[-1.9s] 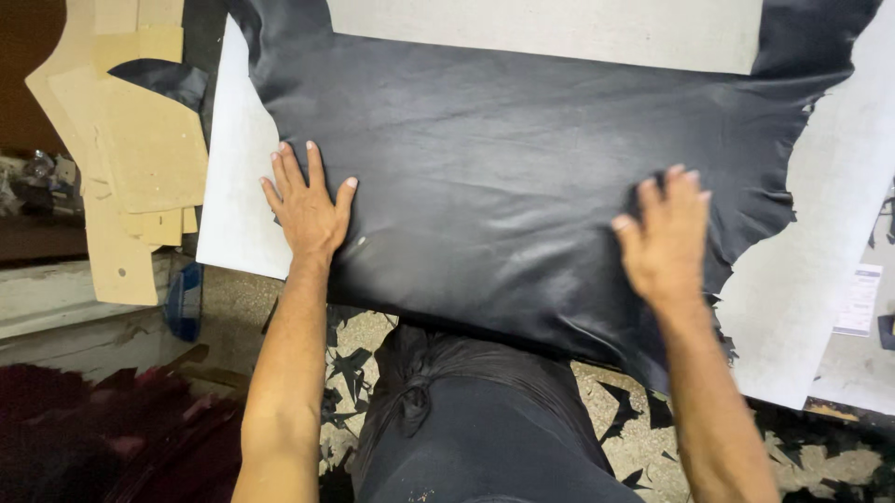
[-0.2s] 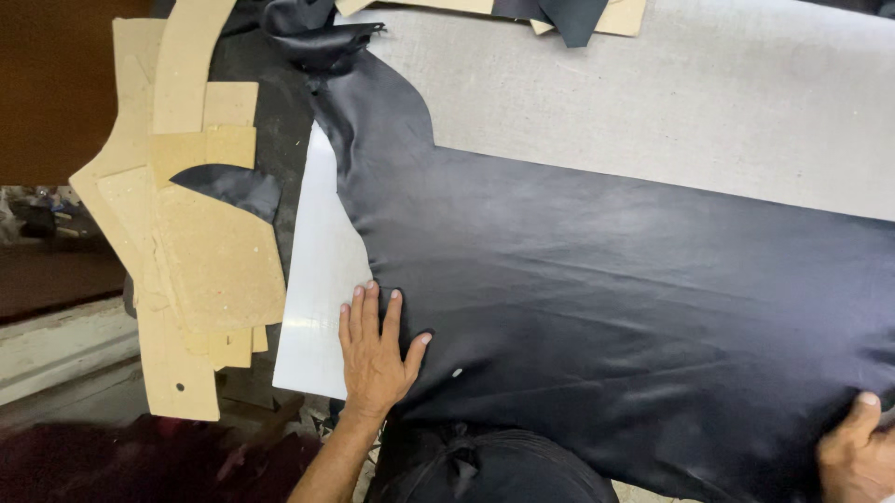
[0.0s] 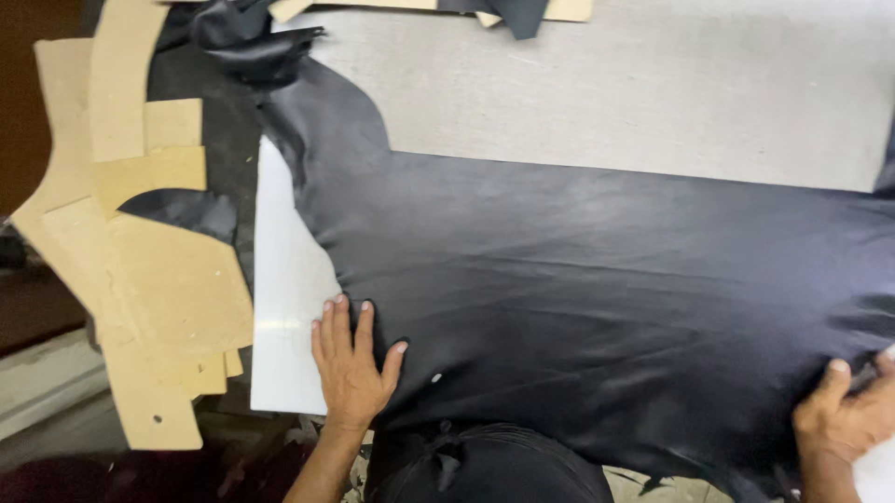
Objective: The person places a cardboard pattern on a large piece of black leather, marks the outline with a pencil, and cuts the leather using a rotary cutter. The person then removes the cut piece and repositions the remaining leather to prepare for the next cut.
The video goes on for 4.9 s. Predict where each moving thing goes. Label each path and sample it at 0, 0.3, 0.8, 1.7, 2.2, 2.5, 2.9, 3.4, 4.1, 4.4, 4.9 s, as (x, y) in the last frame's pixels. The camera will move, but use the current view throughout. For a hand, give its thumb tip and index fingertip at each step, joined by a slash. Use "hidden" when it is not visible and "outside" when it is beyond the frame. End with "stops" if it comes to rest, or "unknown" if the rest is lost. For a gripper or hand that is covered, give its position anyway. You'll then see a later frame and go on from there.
long cardboard pattern strip with a hole: (140, 384) (140, 384) (140, 384) (140, 384) (140, 384) (140, 384) (140, 384) (144, 375) (60, 424) (67, 444) (419, 318)
large black leather hide: (594, 300) (560, 301) (559, 295) (563, 276) (600, 279) (602, 262) (566, 238) stops
left hand: (400, 342)/(363, 304) (400, 342)/(364, 304) (398, 336)/(361, 298) (379, 318)/(354, 301) (368, 316)/(345, 298) (368, 314)/(346, 295) (375, 316)/(352, 297) (189, 331)/(172, 322) outside/(51, 502) (209, 487)/(172, 480) (531, 392)/(523, 360)
right hand: (834, 364)/(879, 354) (836, 361)/(888, 356) (836, 354)/(894, 349) (870, 364)/(894, 353) (856, 367)/(867, 360) (855, 362)/(869, 355) (677, 320)/(693, 309) (587, 327)/(601, 315) (583, 329)/(596, 314) (577, 370)/(587, 348) (615, 384)/(599, 372)

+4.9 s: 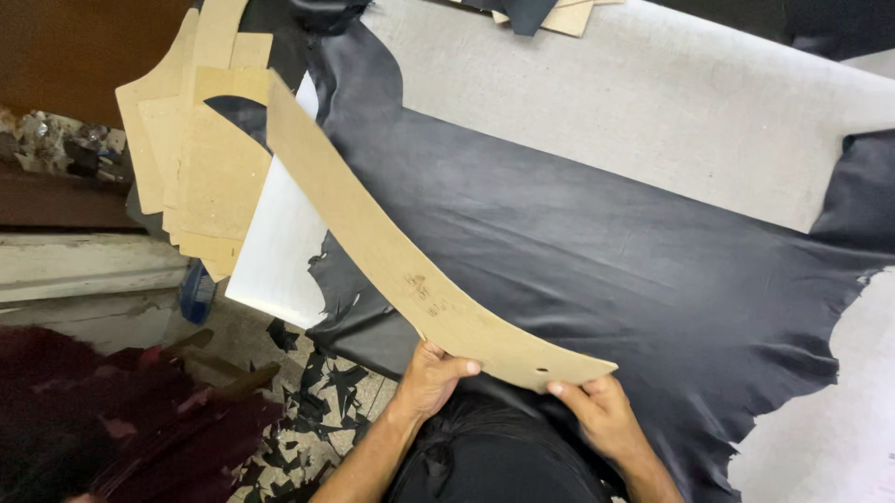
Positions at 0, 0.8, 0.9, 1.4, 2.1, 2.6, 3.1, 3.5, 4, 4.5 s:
long cardboard pattern strip with a hole: (392, 265) (621, 266) (629, 243) (489, 259) (478, 228) (613, 226) (617, 227) (617, 227) (614, 231) (695, 245)
large black leather hide: (566, 272) (566, 272) (566, 272) (566, 272) (521, 289) (525, 292) (525, 293) (530, 293) stops
left hand: (471, 357)/(473, 327) (405, 222)/(403, 211) (413, 196)/(411, 186) (347, 198)/(322, 193) (482, 216)/(463, 172) (737, 353)/(735, 268) (761, 375)/(775, 304) (788, 455)/(804, 362) (666, 323)/(684, 277) (740, 353)/(761, 315)
right hand: (558, 385)/(547, 372) (813, 361)/(859, 339) (814, 341)/(868, 321) (704, 363)/(718, 348) (836, 260)/(860, 269) (844, 260)/(863, 270) (837, 255)/(857, 262) (834, 252)/(856, 255) (845, 254)/(865, 259) (849, 255)/(869, 261)

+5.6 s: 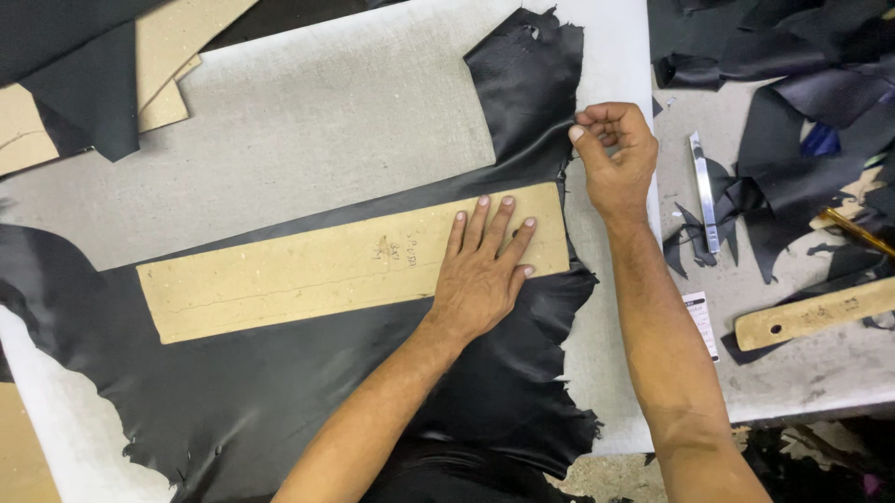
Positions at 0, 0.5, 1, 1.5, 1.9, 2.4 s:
long cardboard pattern strip with a hole: (359, 264) (326, 280) (291, 288) (227, 310) (323, 317) (243, 287)
large black leather hide: (350, 328) (376, 305) stops
left hand: (529, 270)/(530, 222) (492, 247)/(491, 192) (192, 323)/(172, 303) (170, 337)/(147, 311) (427, 422)/(428, 395) (201, 341)/(176, 318)
right hand: (572, 124)/(585, 108) (507, 261)/(516, 223) (487, 247)/(534, 200) (482, 249)/(530, 188) (524, 253)/(563, 195) (507, 241)/(556, 189)

